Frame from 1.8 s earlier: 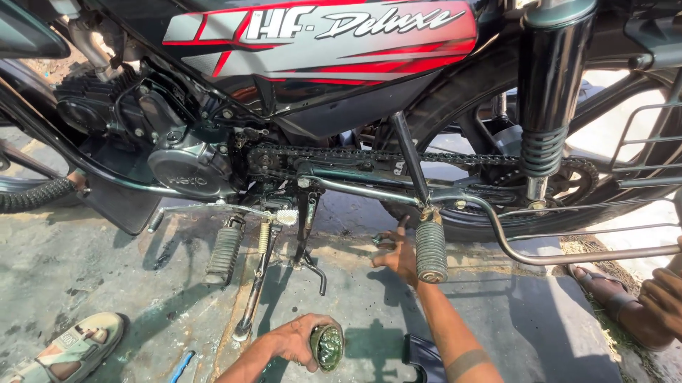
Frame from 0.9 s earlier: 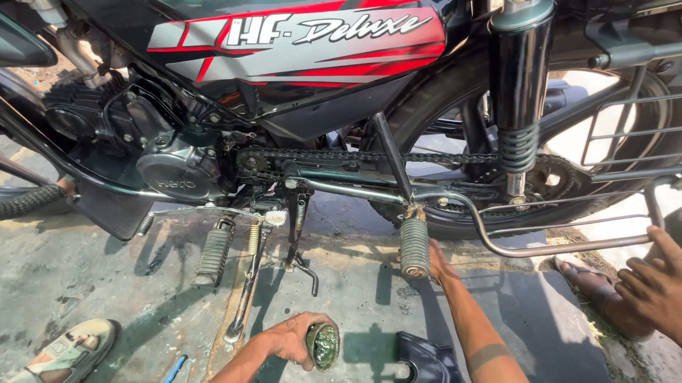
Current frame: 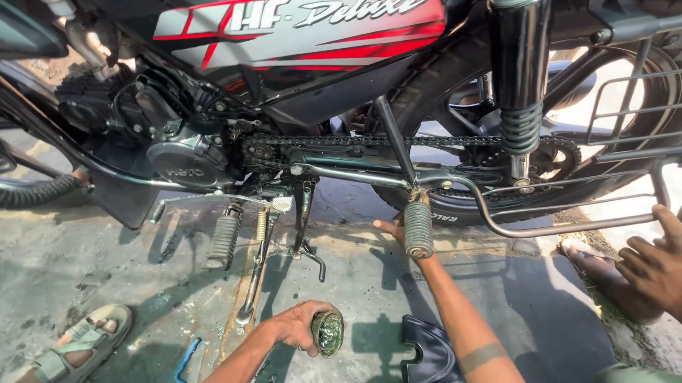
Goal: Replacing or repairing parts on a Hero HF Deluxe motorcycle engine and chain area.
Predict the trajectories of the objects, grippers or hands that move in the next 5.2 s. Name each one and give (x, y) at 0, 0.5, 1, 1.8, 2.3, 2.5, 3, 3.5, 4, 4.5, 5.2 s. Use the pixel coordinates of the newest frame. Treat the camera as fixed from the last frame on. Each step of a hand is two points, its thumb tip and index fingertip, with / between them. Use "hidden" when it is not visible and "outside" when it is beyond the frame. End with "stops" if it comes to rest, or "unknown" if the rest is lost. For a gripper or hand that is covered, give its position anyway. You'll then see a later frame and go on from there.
green grease packet: (328, 332) (322, 344) stops
left hand: (315, 357)/(338, 323) (309, 368)/(332, 334) stops
right hand: (374, 225)/(410, 203) (346, 237)/(373, 189) (362, 228)/(375, 194) (370, 251)/(374, 231) (387, 256)/(393, 231) (404, 228)/(409, 209) (413, 206)/(409, 194) (348, 230)/(366, 187) (354, 221)/(378, 186) (375, 240)/(380, 203) (353, 226)/(377, 187)

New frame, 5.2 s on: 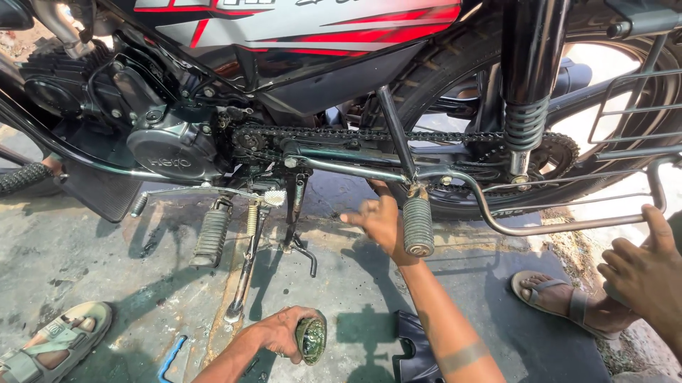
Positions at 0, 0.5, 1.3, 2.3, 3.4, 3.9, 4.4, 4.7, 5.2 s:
right hand: (345, 220)/(370, 180) (346, 228)/(380, 185) (356, 209)/(377, 186) (398, 210)/(381, 179) (366, 204)/(397, 206) (360, 213)/(389, 210) (352, 212)/(381, 175) (352, 224)/(378, 180) (391, 224)/(405, 182)

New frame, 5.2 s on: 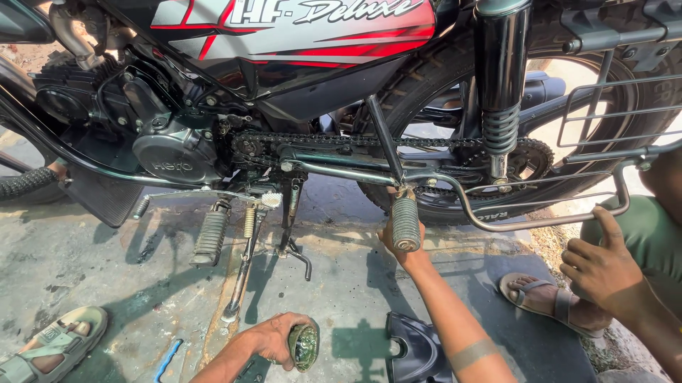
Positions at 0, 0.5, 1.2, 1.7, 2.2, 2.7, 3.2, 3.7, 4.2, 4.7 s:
green grease packet: (304, 346) (298, 345) (299, 340) (312, 336) (309, 339) (309, 322) (319, 310) (318, 322) stops
blue rag: hidden hidden hidden hidden hidden outside outside (320, 359) (293, 375) outside
left hand: (287, 371)/(312, 336) (283, 369)/(308, 336) (286, 365)/(312, 333) (301, 361)/(321, 319) (296, 361)/(320, 327) (303, 351)/(319, 309) (322, 335)/(315, 288) (340, 342)/(323, 311) (314, 334)/(300, 357) outside
right hand: (380, 226)/(393, 185) (573, 256)/(566, 260) (576, 267)/(562, 263) (577, 253)/(550, 222) (571, 252)/(552, 232) (385, 305)/(384, 281) outside (331, 361)/(328, 367) (312, 382)/(311, 372) outside

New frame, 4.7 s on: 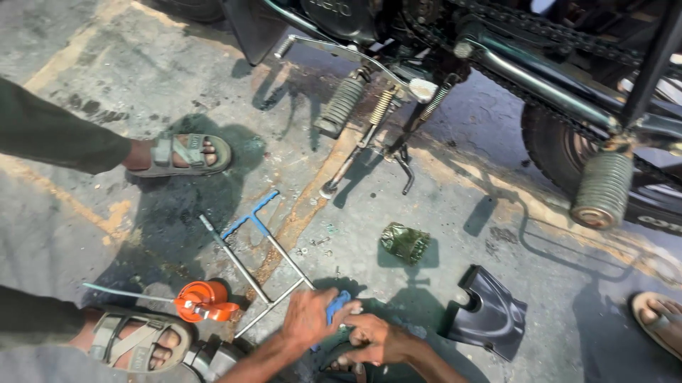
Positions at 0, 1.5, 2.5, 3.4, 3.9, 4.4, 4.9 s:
black sprocket cover: (488, 314) (484, 300) (398, 146) outside outside outside (419, 8)
blue rag: (335, 312) (283, 352) stops
left hand: (357, 306)/(333, 308) (392, 310)/(376, 278) (339, 211)/(300, 136) (407, 61)/outside (433, 38)/outside (446, 57)/(361, 22) (437, 57)/(369, 13)
right hand: (347, 356)/(336, 326) (468, 297)/(533, 272) (323, 174)/(252, 118) (424, 23)/outside (463, 29)/outside (457, 49)/outside (467, 53)/outside

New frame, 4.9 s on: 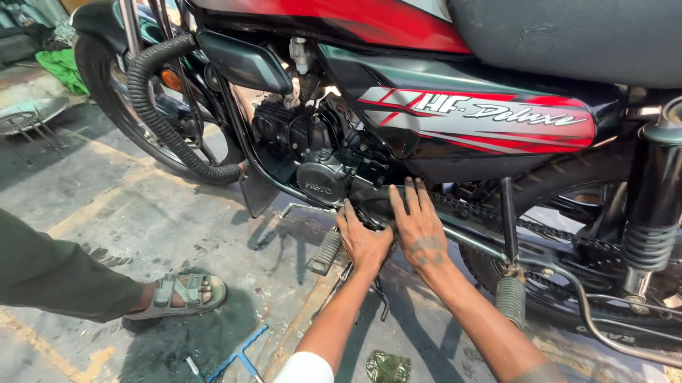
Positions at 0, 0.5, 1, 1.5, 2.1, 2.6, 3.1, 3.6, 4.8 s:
black sprocket cover: (375, 198) (384, 195) (388, 195) (392, 208) (387, 198) (387, 198) (387, 198) (387, 198) (390, 191)
small metal bolt: hidden hidden hidden hidden outside (340, 352) (367, 270) (394, 183) hidden
left hand: (391, 222)/(345, 197) (391, 215)/(357, 193) (395, 206)/(355, 192) (370, 214)/(352, 192) outside (320, 381)/(322, 382) outside (378, 254)/(383, 262) (373, 179)/(380, 194)
right hand: (408, 223)/(394, 185) (399, 212)/(400, 190) (402, 208)/(418, 194) (357, 309)/(352, 299) outside outside (359, 323)/(355, 324) (395, 192)/(398, 185) (386, 190)/(394, 185)

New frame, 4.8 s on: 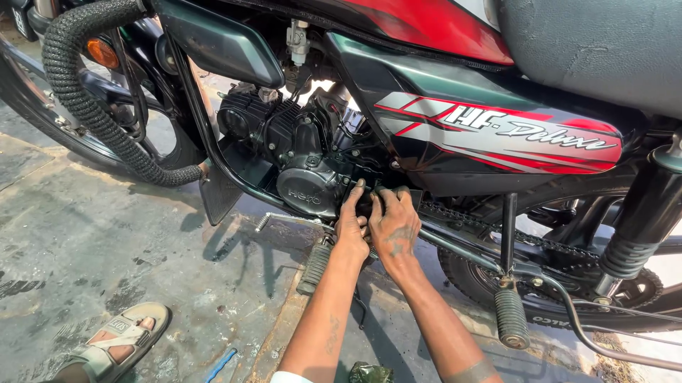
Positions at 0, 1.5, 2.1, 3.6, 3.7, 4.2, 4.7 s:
black sprocket cover: (375, 197) (389, 200) (382, 201) (387, 206) stops
left hand: (360, 184)/(364, 200) (354, 183)/(362, 199) (358, 188)/(368, 213) (360, 212)/(345, 208) (360, 215)/(348, 212) (349, 209)/(346, 199) (353, 200)/(368, 163)
right hand: (375, 197)/(381, 191) (376, 187)/(412, 195) (383, 195)/(398, 200) (372, 253)/(374, 244) (370, 249)/(371, 242) (366, 245)/(366, 238) (360, 234)/(367, 222)

